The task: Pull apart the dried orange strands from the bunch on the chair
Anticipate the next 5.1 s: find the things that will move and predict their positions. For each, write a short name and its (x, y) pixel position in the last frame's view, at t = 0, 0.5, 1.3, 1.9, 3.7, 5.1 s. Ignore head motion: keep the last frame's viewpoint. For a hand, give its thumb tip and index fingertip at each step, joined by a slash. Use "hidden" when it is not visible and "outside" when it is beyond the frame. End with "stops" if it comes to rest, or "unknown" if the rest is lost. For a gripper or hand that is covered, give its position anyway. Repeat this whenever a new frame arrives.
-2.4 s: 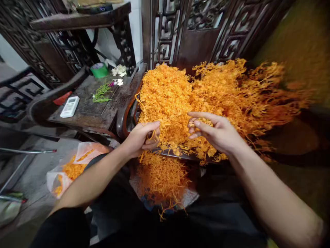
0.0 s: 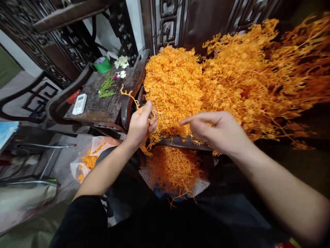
branching dried orange sprig: (146, 121) (161, 114) (181, 137) (176, 145) (178, 129) (178, 127)
left hand: (152, 99)/(155, 115) (173, 119)/(170, 98) (182, 141)/(187, 130) (170, 114)/(161, 121) (180, 117)/(173, 111) (178, 119)/(171, 131)
right hand: (186, 120)/(180, 127) (168, 128)/(174, 137) (171, 130)/(181, 135) (177, 125)/(177, 129) (184, 117)/(178, 114) (192, 118)/(190, 117)

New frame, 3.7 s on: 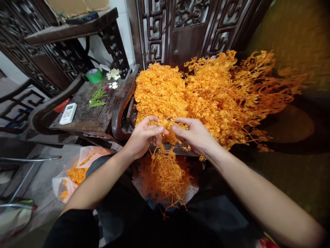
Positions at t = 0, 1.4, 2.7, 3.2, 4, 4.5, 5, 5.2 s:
branching dried orange sprig: (165, 138) (166, 136) (165, 137) (157, 142) (156, 144) (142, 132) (159, 147) (164, 156)
left hand: (166, 128)/(160, 122) (165, 129)/(159, 140) (165, 127)/(163, 133) (162, 132)/(158, 138) (158, 141)/(153, 146) (138, 111)/(141, 118) (155, 146)/(158, 146) (157, 160)/(159, 157)
right hand: (169, 127)/(165, 124) (178, 128)/(176, 126) (170, 132)/(178, 138) (185, 125)/(183, 116) (180, 123)/(178, 126) (157, 151)/(172, 161) (163, 91)/(169, 93) (148, 78)/(151, 79)

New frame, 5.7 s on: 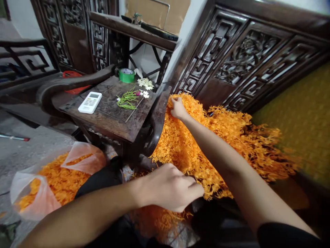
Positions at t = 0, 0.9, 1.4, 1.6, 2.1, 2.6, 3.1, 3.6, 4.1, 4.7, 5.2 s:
branching dried orange sprig: (205, 187) (224, 202) (206, 170) (227, 186) (246, 179) (217, 167) (210, 171) (221, 179) (227, 175) (213, 170) (221, 177)
left hand: (192, 190)/(191, 191) (223, 200)/(209, 193) (206, 168)/(208, 164) (222, 192)/(224, 188) (244, 209)/(247, 198) (221, 172)/(208, 163) (226, 175)/(204, 169) (217, 179)/(210, 180) (207, 176)/(223, 187) (220, 168)/(208, 169) (212, 170)/(210, 167)
right hand: (170, 108)/(169, 99) (185, 110)/(179, 100) (193, 103)/(188, 93) (217, 145)/(215, 158) (251, 162)/(237, 159) (230, 166)/(220, 157) (229, 173)/(220, 169) (230, 177)/(223, 174) (234, 169)/(226, 168) (224, 167)/(222, 169) (235, 184)/(226, 180)

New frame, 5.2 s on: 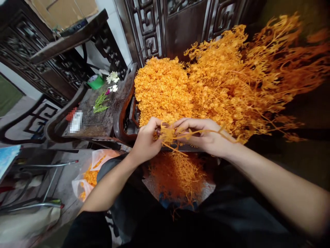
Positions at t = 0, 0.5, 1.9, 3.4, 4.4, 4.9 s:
branching dried orange sprig: (173, 136) (155, 133) (174, 143) (178, 153) (161, 169) (154, 167)
left hand: (168, 133)/(165, 130) (163, 133)/(156, 132) (174, 134)/(174, 132) (172, 132)/(171, 132) (168, 132)/(163, 135) (163, 130)/(159, 133)
right hand: (176, 139)/(175, 137) (197, 116)/(197, 109) (177, 128)/(180, 137) (172, 130)/(177, 142) (189, 122)/(182, 119) (178, 121)/(172, 114)

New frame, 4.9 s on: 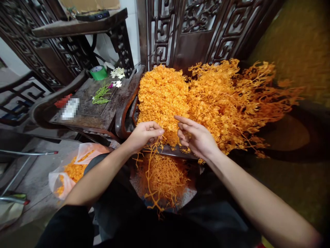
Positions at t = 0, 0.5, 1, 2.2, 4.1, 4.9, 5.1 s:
branching dried orange sprig: (152, 164) (134, 163) (145, 171) (131, 193) hidden hidden hidden
left hand: (165, 131)/(161, 133) (158, 139)/(153, 141) (157, 141)/(155, 144) (150, 168)/(152, 166) (192, 179)/(188, 174) unknown
right hand: (180, 125)/(174, 119) (186, 116)/(179, 120) (159, 133)/(157, 128) (146, 117)/(148, 118) (247, 103)/(257, 100) outside (325, 84)/(308, 74)

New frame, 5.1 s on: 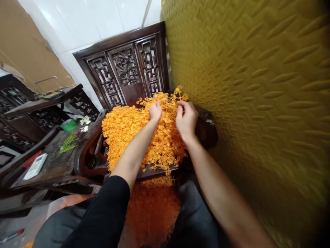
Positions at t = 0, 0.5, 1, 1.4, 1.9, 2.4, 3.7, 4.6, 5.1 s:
dried orange sprig with dense florets: (164, 102) (157, 55) (121, 154) (110, 157) (106, 167) (104, 167) (104, 169) (103, 166) (112, 160)
left hand: (160, 102)/(162, 105) (141, 52)/(149, 58) (113, 150)/(122, 146) (96, 153)/(102, 144) (104, 161)/(105, 168) (106, 164)/(104, 169) (106, 154)/(106, 159) (101, 151)/(101, 156) (115, 161)/(105, 170)
right hand: (179, 106)/(176, 102) (169, 109)/(174, 106) (146, 124)/(147, 113) (118, 148)/(124, 150) (106, 164)/(110, 155) (108, 157)/(114, 152) (113, 160)/(116, 160) (107, 162)/(115, 160) (110, 150)/(117, 155)

